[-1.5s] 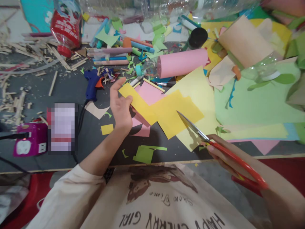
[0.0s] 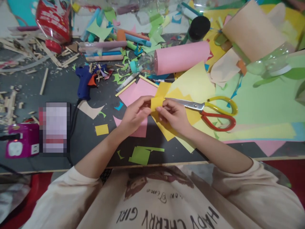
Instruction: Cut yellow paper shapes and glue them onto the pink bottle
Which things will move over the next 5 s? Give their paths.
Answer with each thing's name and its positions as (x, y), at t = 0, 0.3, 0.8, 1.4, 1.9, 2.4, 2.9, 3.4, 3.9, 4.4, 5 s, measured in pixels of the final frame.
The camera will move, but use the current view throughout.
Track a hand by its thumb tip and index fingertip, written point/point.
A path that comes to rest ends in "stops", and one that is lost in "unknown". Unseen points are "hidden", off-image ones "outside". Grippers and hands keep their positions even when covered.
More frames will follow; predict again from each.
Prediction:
yellow paper strip: (159, 100) (156, 101) (153, 107) (152, 105) (152, 106) (152, 105) (152, 106) (153, 104) (154, 102) (153, 103) (156, 100)
left hand: (153, 108)/(156, 102) (154, 104)/(151, 106) (153, 106)/(148, 108) (154, 104)/(149, 101) (156, 105)/(149, 102) (156, 106)/(148, 102) (157, 106)/(149, 102) (152, 103)/(148, 99) (147, 100)/(143, 94) (142, 101)/(143, 103) (147, 105)/(150, 98)
right hand: (155, 106)/(160, 114) (159, 104)/(163, 108) (154, 107)/(162, 114) (162, 97)/(164, 109) (162, 102)/(163, 109) (160, 102)/(164, 110) (159, 102)/(164, 111) (160, 103)/(164, 110) (161, 100)/(165, 110) (160, 99)/(165, 109) (163, 92)/(165, 101)

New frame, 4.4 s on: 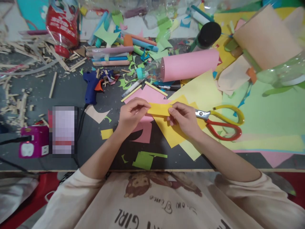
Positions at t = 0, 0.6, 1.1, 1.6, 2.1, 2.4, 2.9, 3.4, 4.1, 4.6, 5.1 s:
left hand: (148, 108)/(149, 110) (152, 111)/(156, 104) (153, 115)/(160, 116) (155, 135)/(158, 124) (156, 134)/(159, 122) (160, 136)/(160, 121) (158, 137)/(159, 123) (160, 139)/(159, 124) (153, 129)/(156, 124) (157, 134)/(160, 125) (156, 133)/(160, 127)
right hand: (167, 108)/(170, 116) (170, 101)/(170, 108) (163, 108)/(166, 114) (157, 105)/(157, 106) (155, 104)/(156, 105) (154, 105)/(156, 106) (155, 104)/(155, 104) (155, 104)/(155, 104) (157, 106)/(155, 110) (156, 107)/(156, 111) (165, 92)/(163, 99)

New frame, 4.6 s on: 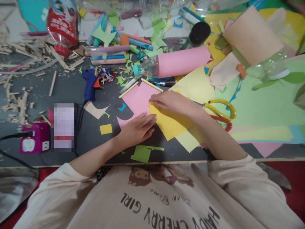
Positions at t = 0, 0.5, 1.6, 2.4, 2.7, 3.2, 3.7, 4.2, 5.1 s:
black pen: (165, 84) hidden (166, 82) (187, 103) (183, 114) (179, 115) (175, 117) (173, 117) (191, 113)
left hand: (153, 128)/(157, 120) (153, 128)/(157, 123) (152, 127)/(157, 121) (154, 132)/(158, 125) stops
right hand: (153, 103)/(153, 107) (160, 88)/(159, 95) (172, 84)/(166, 82) (169, 92)/(158, 100) (162, 100)/(159, 101) (159, 111)/(158, 103) (159, 109)/(158, 105) (159, 106)/(156, 105) (172, 103)/(165, 99)

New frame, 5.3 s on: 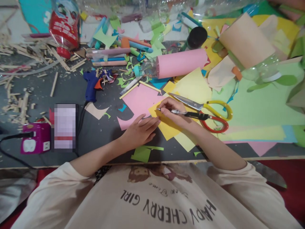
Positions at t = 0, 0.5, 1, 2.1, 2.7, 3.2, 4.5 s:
black pen: (184, 114) (180, 115) (178, 115) (180, 114) (179, 113) (184, 110) (188, 106)
right hand: (160, 109)/(161, 111) (159, 112)/(161, 115) (158, 113)/(159, 116) (160, 110)/(162, 114) (162, 109)/(164, 114) (164, 107)/(167, 112) (167, 108)/(171, 111)

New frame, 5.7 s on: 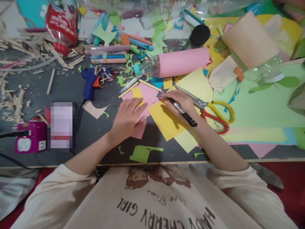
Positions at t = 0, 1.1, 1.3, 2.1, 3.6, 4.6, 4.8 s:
bright yellow paper sheet: (170, 120) (153, 115) (149, 117) (153, 115) (164, 101) (165, 100) (166, 99)
yellow paper strip: (137, 95) (137, 93) (137, 93) (137, 93) (130, 100) (132, 96) (132, 96)
black pen: (182, 112) (180, 110) (172, 110) (180, 120) hidden hidden hidden
left hand: (143, 116)/(148, 105) (134, 108)/(137, 102) (130, 107)/(135, 101) (133, 102)/(128, 93) (118, 92)/(125, 95) (129, 97)/(124, 92) (128, 97)/(124, 91)
right hand: (164, 101)/(158, 100) (169, 97)/(164, 93) (172, 96)/(161, 94) (166, 104)/(167, 102) (176, 92)/(174, 91) stops

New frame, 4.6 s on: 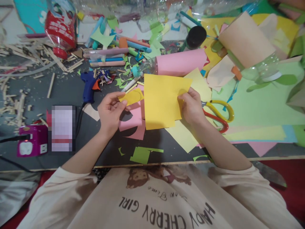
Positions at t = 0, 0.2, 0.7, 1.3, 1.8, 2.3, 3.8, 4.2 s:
bright yellow paper sheet: (164, 101) (165, 100) (164, 101) (160, 107) (161, 105) (162, 102) (156, 111) (152, 115)
yellow paper strip: (131, 97) (131, 98) (131, 98) (131, 101) (131, 99) (131, 98) (132, 102) (135, 104)
right hand: (176, 91)/(174, 93) (176, 91)/(174, 92) (175, 93)/(176, 91) (171, 99)/(171, 94) (172, 98)/(171, 93) (171, 96)/(171, 92) (166, 104)/(165, 96) (161, 110)/(158, 107)

